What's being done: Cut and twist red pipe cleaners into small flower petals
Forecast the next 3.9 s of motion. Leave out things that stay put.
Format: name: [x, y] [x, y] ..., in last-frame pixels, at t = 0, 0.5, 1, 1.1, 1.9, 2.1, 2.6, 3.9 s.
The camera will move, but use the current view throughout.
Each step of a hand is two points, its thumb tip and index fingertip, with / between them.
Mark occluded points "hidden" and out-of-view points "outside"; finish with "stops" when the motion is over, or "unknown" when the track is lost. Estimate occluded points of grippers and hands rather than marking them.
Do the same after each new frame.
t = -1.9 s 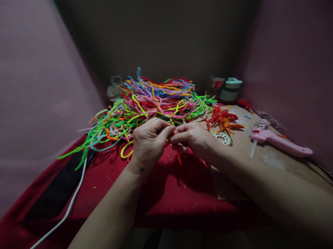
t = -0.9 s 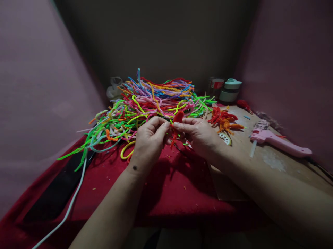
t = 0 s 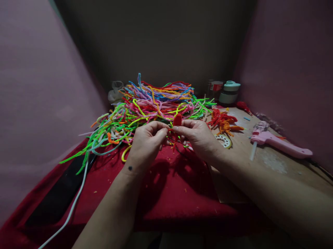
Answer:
scissors with yellow and red handles: [127, 154] [127, 154] [142, 149] [142, 150] [139, 165] [146, 166] [150, 166] [152, 164]
left hand: [169, 130]/[170, 131] [172, 132]/[172, 133] [143, 151]/[139, 151] [138, 156]/[137, 155] [134, 181]/[131, 180] [135, 181]/[133, 182] [137, 181]/[137, 179] [141, 177]/[140, 175]
right hand: [173, 128]/[175, 132] [173, 129]/[178, 134] [172, 130]/[178, 134] [172, 131]/[178, 134] [173, 132]/[180, 136] [173, 134]/[178, 138] [173, 136]/[177, 141] [173, 136]/[176, 141]

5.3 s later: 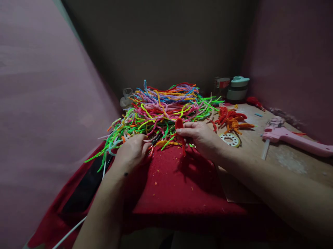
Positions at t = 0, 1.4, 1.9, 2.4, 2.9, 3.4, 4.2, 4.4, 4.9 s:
small red pipe cleaner petal: [180, 129] [179, 131] [179, 127] [181, 129] [180, 128] [173, 133] [176, 135] [175, 135] [181, 125]
scissors with yellow and red handles: [151, 144] [134, 152] stops
left hand: [153, 144]/[151, 145] [181, 135]/[177, 143] [178, 136]/[173, 146] [181, 134]/[177, 143] [181, 133]/[179, 142] [173, 128]/[175, 131] [177, 132]/[175, 135] stops
right hand: [176, 132]/[180, 136] [180, 126]/[183, 133] [175, 130]/[178, 133] [178, 128]/[179, 133] [176, 128]/[178, 135] [167, 138]/[176, 147] [169, 142]/[176, 148] [168, 141]/[179, 147] [176, 128]/[182, 133]

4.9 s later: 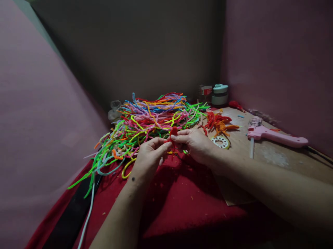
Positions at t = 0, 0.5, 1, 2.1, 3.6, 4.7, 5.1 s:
small red pipe cleaner petal: [173, 134] [172, 139] [173, 138] [175, 138] [173, 140] [172, 141] [173, 137]
left hand: [172, 142]/[170, 147] [171, 144]/[169, 147] [171, 142]/[170, 145] [172, 146]/[174, 148] [177, 147]/[173, 153] [175, 145]/[173, 153] [173, 146]/[170, 154]
right hand: [169, 138]/[176, 142] [172, 136]/[172, 138] [171, 140]/[170, 138] [177, 144]/[176, 143] [171, 137]/[177, 144] [171, 136]/[173, 138] [169, 141]/[171, 144]

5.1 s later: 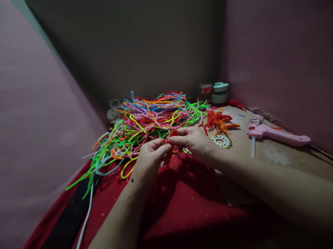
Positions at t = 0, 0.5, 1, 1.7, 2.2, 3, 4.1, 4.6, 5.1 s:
left hand: [172, 146]/[170, 154] [174, 147]/[170, 152] [177, 149]/[174, 150] [175, 143]/[174, 146] [172, 142]/[169, 140] [170, 143]/[172, 146] [166, 141]/[174, 147] [173, 146]/[172, 153] [171, 143]/[175, 153]

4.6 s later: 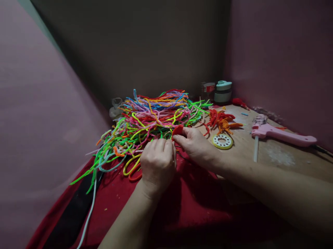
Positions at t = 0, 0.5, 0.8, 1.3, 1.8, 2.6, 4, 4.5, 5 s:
small red pipe cleaner petal: [177, 132] [172, 132] [172, 131] [166, 137] [164, 136] [162, 134] [173, 137] [174, 137] [175, 133]
left hand: [175, 145]/[174, 151] [173, 142]/[176, 151] [171, 139]/[172, 141] [170, 141]/[170, 144] [168, 138]/[169, 144] [167, 138]/[164, 146] [173, 147]/[173, 151] [173, 147]/[172, 154] [174, 147]/[173, 151]
right hand: [172, 137]/[174, 141] [170, 139]/[172, 144] [167, 138]/[173, 144] [166, 149]/[172, 155] [167, 149]/[172, 153] [167, 157]/[171, 158] [170, 139]/[171, 141] stops

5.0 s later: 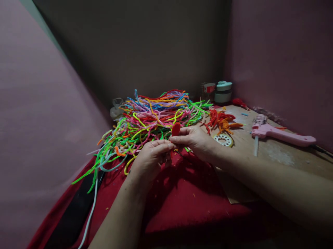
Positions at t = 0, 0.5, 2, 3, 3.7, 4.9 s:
small red pipe cleaner petal: [176, 133] [180, 129] [213, 115] hidden hidden hidden
left hand: [175, 146]/[174, 150] [176, 149]/[171, 158] [213, 116]/[211, 119] [163, 122]/[166, 114] [163, 128]/[163, 119] [168, 114]/[170, 112]
right hand: [171, 140]/[172, 141] [173, 134]/[176, 137] [185, 213]/[185, 202] [181, 180]/[183, 183] [170, 117]/[170, 119] [169, 123]/[175, 127]

